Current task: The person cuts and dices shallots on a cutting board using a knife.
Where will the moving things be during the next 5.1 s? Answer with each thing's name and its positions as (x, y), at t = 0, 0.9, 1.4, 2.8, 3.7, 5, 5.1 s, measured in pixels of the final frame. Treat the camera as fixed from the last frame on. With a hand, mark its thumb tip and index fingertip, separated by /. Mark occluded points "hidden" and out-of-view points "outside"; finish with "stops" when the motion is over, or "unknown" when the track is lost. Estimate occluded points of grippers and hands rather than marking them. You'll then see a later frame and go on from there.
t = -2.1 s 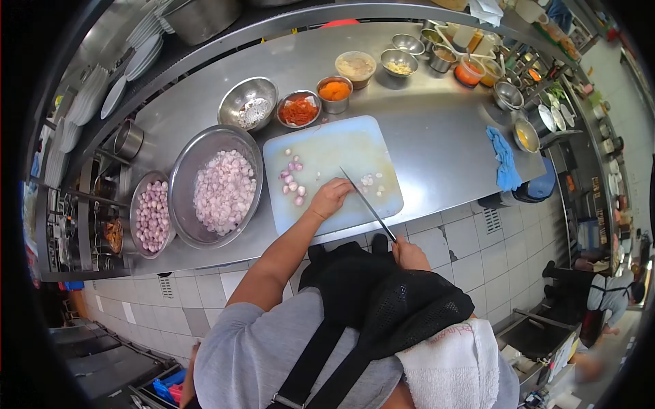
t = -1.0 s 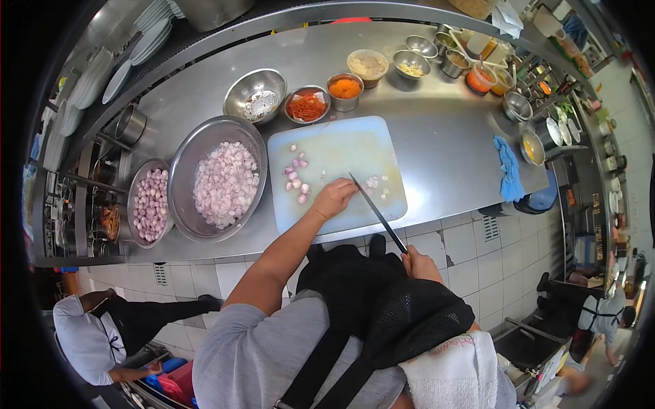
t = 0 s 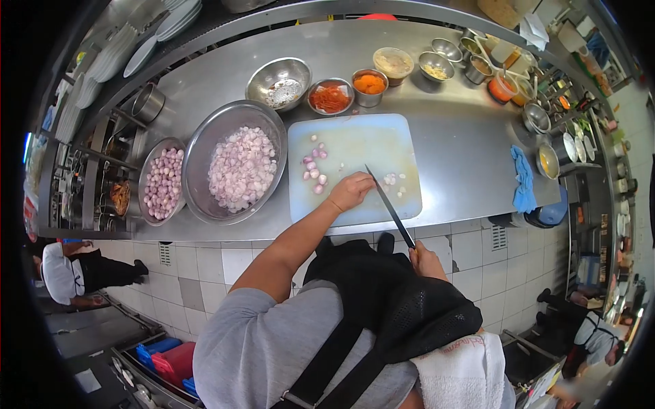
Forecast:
long kitchen knife: (393, 212) (398, 205) (392, 209) (391, 203) (388, 199) stops
peeled shallot: (318, 189) (336, 197) (369, 189) stops
left hand: (369, 185)/(373, 183) (342, 199)/(337, 188) (371, 192)/(373, 186) (375, 189)/(375, 178) (371, 187)/(376, 185) stops
right hand: (410, 248)/(415, 249) (412, 240)/(416, 242) (408, 246)/(414, 244) (406, 240)/(411, 240) (406, 237)/(410, 236) (400, 231)/(403, 229) (400, 234)/(403, 234)

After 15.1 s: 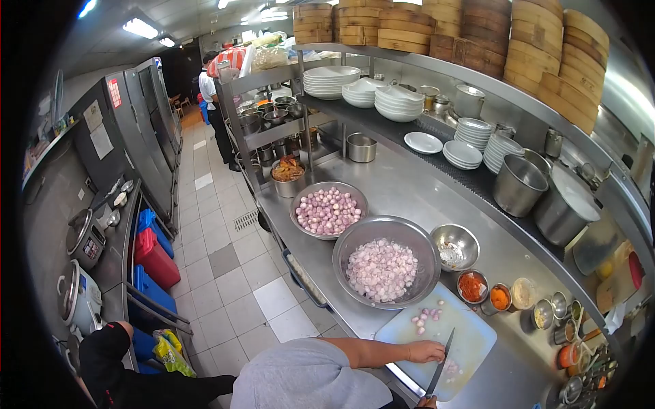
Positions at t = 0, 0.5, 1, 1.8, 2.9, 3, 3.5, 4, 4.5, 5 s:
long kitchen knife: (440, 368) (440, 368) (440, 378) (442, 375) (456, 364) (448, 369) (431, 373) (433, 375) (431, 374) (437, 370)
peeled shallot: (421, 330) (421, 330) (421, 330) (421, 330) (421, 330) (422, 331) (428, 332) (434, 352) stops
left hand: (439, 358)/(439, 357) (438, 356)/(442, 357) (440, 355)/(445, 355) (440, 355)/(445, 355) (437, 345)/(443, 344) (428, 335)/(436, 331) (429, 337)/(434, 333) (435, 355)/(438, 353) stops
right hand: (423, 391)/(428, 393) (424, 396)/(429, 396) (425, 407)/outside (429, 405)/(431, 407) (440, 395)/(442, 396) (435, 399)/(437, 401) (422, 402)/(424, 404) (421, 406)/(424, 408) (420, 404)/(423, 405) (425, 399)/(427, 401)

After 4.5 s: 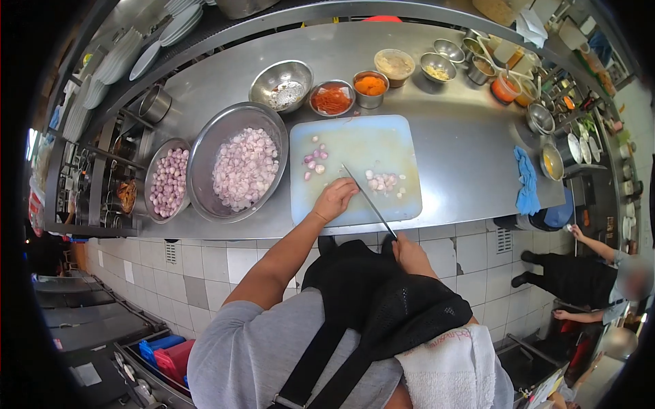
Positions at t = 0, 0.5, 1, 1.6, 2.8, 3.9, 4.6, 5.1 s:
long kitchen knife: (374, 208) (375, 199) (382, 204) (376, 202) (369, 194) (373, 200) (377, 203) (380, 208)

